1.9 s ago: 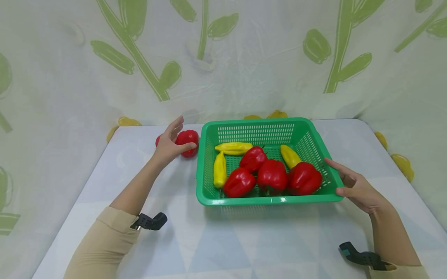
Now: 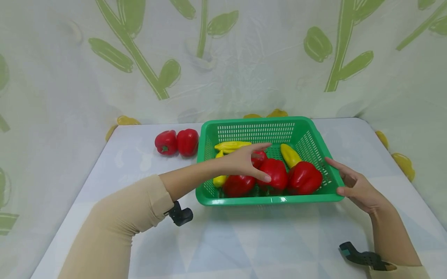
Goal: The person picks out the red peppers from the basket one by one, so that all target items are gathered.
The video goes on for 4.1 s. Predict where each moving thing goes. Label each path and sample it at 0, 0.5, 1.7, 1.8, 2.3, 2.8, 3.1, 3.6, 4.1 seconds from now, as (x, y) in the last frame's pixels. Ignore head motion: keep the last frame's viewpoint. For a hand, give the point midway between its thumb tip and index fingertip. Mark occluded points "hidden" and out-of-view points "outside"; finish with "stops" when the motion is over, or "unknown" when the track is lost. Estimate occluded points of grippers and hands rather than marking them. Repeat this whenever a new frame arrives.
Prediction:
red bell pepper: (274, 175) (274, 175) (267, 166) (265, 163) (254, 152) (235, 144) (225, 140) (202, 135) (181, 134)
left hand: (270, 161) (275, 169) (266, 163) (265, 160) (254, 149) (236, 142) (225, 138) (201, 133) (179, 130)

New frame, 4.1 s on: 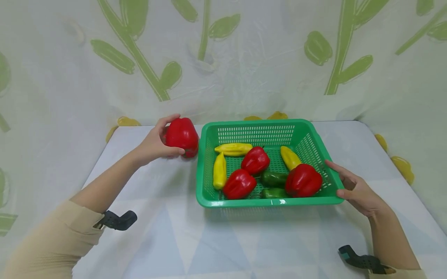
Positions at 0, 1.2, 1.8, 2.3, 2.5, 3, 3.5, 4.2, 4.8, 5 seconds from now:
red bell pepper: (182, 136) (126, 125) (132, 137) (139, 150) (141, 150) (142, 147) (145, 145) (146, 142) stops
left hand: (180, 132) (120, 120) (124, 134) (133, 145) (135, 146) (134, 144) (136, 140) (139, 137) (136, 135) (133, 135)

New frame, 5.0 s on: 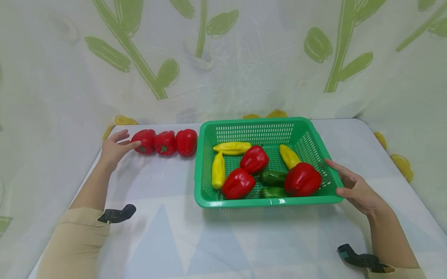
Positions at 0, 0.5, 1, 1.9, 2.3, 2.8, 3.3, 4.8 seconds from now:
left hand: (131, 134) (137, 131) (154, 130) (190, 130) (205, 128) (229, 125) (263, 126) (304, 160)

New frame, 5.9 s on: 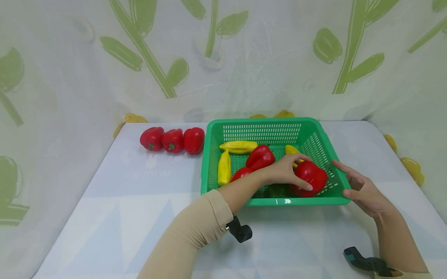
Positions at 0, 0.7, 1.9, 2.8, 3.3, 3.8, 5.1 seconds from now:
red bell pepper: (309, 178) (307, 174) (280, 165) (256, 155) (239, 148) (221, 146) (183, 159)
left hand: (310, 175) (308, 171) (282, 160) (254, 149) (238, 143) (220, 140) (178, 154)

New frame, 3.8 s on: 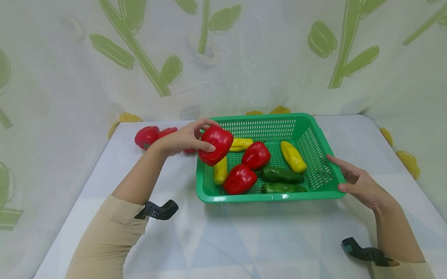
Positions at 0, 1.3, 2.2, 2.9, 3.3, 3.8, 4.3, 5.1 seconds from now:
red bell pepper: (215, 145) (177, 158) (183, 164) stops
left hand: (214, 139) (173, 154) (180, 159) (182, 159) (178, 156) (171, 153) (176, 151) (203, 154)

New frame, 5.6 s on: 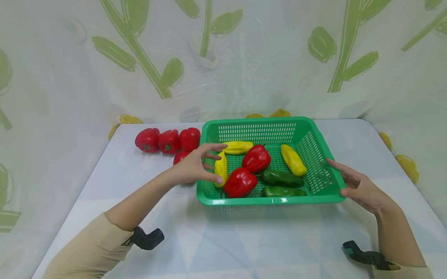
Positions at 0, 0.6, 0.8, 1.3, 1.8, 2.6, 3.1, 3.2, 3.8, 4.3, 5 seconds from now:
red bell pepper: (240, 182) (240, 182) (240, 182) (244, 181) (245, 182) (243, 179) (238, 171) (237, 169) (224, 160) (205, 158) (173, 165)
left hand: (223, 163) (240, 173) (243, 175) (246, 181) (246, 183) (244, 180) (238, 169) (237, 167) (224, 156) (202, 155) (170, 163)

